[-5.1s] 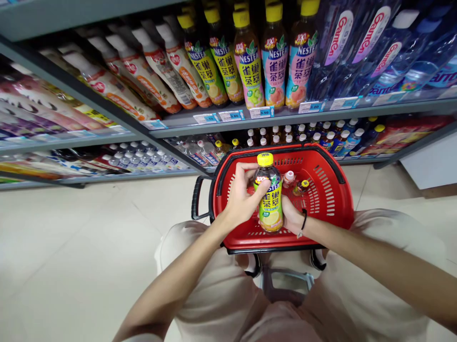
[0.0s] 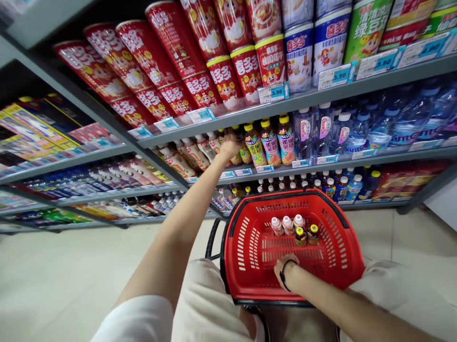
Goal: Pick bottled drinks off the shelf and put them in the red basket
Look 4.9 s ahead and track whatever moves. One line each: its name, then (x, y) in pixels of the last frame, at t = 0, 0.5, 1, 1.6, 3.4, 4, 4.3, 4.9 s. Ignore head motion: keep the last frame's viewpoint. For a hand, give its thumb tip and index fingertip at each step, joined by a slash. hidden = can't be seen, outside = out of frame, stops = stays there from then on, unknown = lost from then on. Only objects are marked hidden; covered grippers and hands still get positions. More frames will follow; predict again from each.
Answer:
yellow-green Nestea lemon tea bottle: (242, 147) (237, 154) (248, 219) (260, 228) (263, 250) (262, 235) (265, 247) (270, 264)
left hand: (244, 141)/(237, 131) (236, 154)/(224, 143) (234, 194)/(239, 184) (263, 227)/(256, 205) (266, 250)/(268, 216) (269, 227)/(258, 212) (270, 245)/(273, 216) (270, 272)/(284, 236)

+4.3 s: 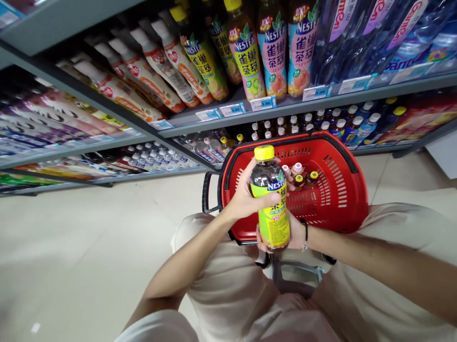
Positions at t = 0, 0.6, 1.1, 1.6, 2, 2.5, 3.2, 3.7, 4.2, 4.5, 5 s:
yellow-green Nestea lemon tea bottle: (271, 201) (278, 218) (270, 209) (263, 183) (261, 191) (263, 191) (259, 191) (253, 196) (260, 194) (268, 190) (265, 190)
left hand: (287, 202)/(283, 165) (292, 238)/(299, 189) (278, 217)/(287, 179) (275, 173)/(262, 160) (277, 177)/(260, 154) (278, 173)/(261, 153) (272, 168)/(261, 165) (264, 165)/(259, 170) (259, 161)/(261, 164) (251, 159)/(261, 158) (252, 155)/(256, 155)
right hand: (263, 203)/(258, 235) (265, 237)/(279, 269) (257, 209)/(257, 241) (276, 186)/(269, 198) (270, 194)/(257, 204) (272, 197)/(254, 204) (270, 201)/(252, 210) (253, 236)/(256, 243) (262, 215)/(256, 236) (281, 189)/(258, 230) (277, 190)/(251, 214)

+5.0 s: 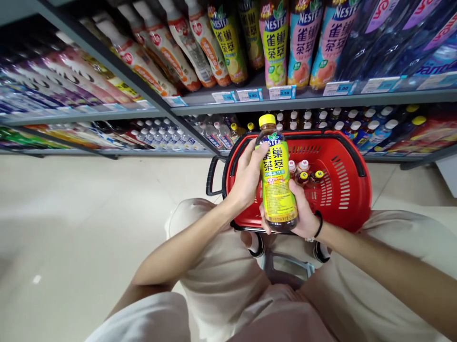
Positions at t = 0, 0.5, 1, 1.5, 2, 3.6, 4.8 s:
yellow-green Nestea lemon tea bottle: (276, 175) (253, 151) (257, 154) (257, 148) (255, 151) (250, 159) (249, 159)
left hand: (268, 137)/(270, 140) (223, 105)/(233, 113) (222, 118)/(229, 117) (226, 114)/(231, 116) (226, 115)/(229, 118) (229, 121)/(229, 126) (225, 115)/(224, 125)
right hand: (288, 176)/(257, 197) (278, 178)/(281, 158) (283, 178)/(294, 156) (280, 177)/(292, 151) (292, 152)/(285, 167) (276, 173)/(274, 184) (280, 167)/(271, 181)

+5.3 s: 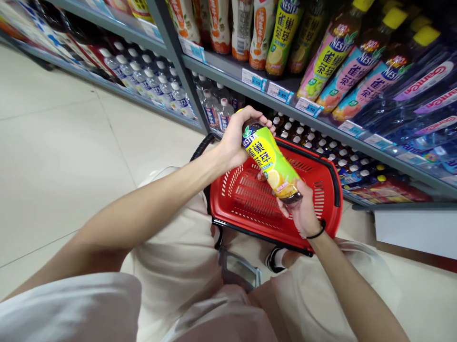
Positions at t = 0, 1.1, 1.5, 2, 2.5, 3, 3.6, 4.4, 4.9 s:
left hand: (264, 110)/(260, 119) (263, 107)/(257, 119) (262, 106)/(260, 119) (265, 106)/(283, 115) (266, 110)/(266, 119) (259, 106)/(261, 115) (264, 111)/(261, 121) (270, 116)/(263, 126) (268, 114)/(263, 125)
right hand: (297, 179)/(281, 189) (287, 187)/(274, 195) (274, 195)/(274, 203) (275, 193)/(293, 174) (294, 185)/(265, 201) (282, 188)/(284, 184) (285, 186)/(283, 185) (294, 183)/(269, 201) (292, 182)/(264, 202)

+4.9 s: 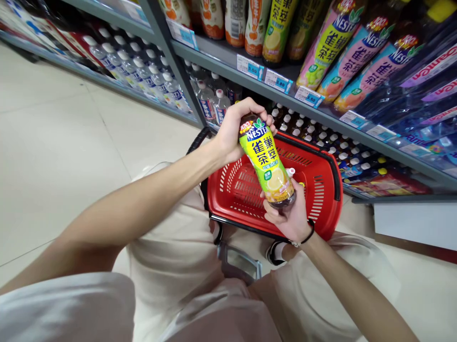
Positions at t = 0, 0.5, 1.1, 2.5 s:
left hand: (265, 104)/(259, 116) (257, 90)/(255, 104) (266, 103)/(260, 114) (267, 109)/(259, 118)
right hand: (291, 177)/(263, 197) (279, 190)/(290, 177) (291, 180)/(281, 187) (289, 180)/(268, 201)

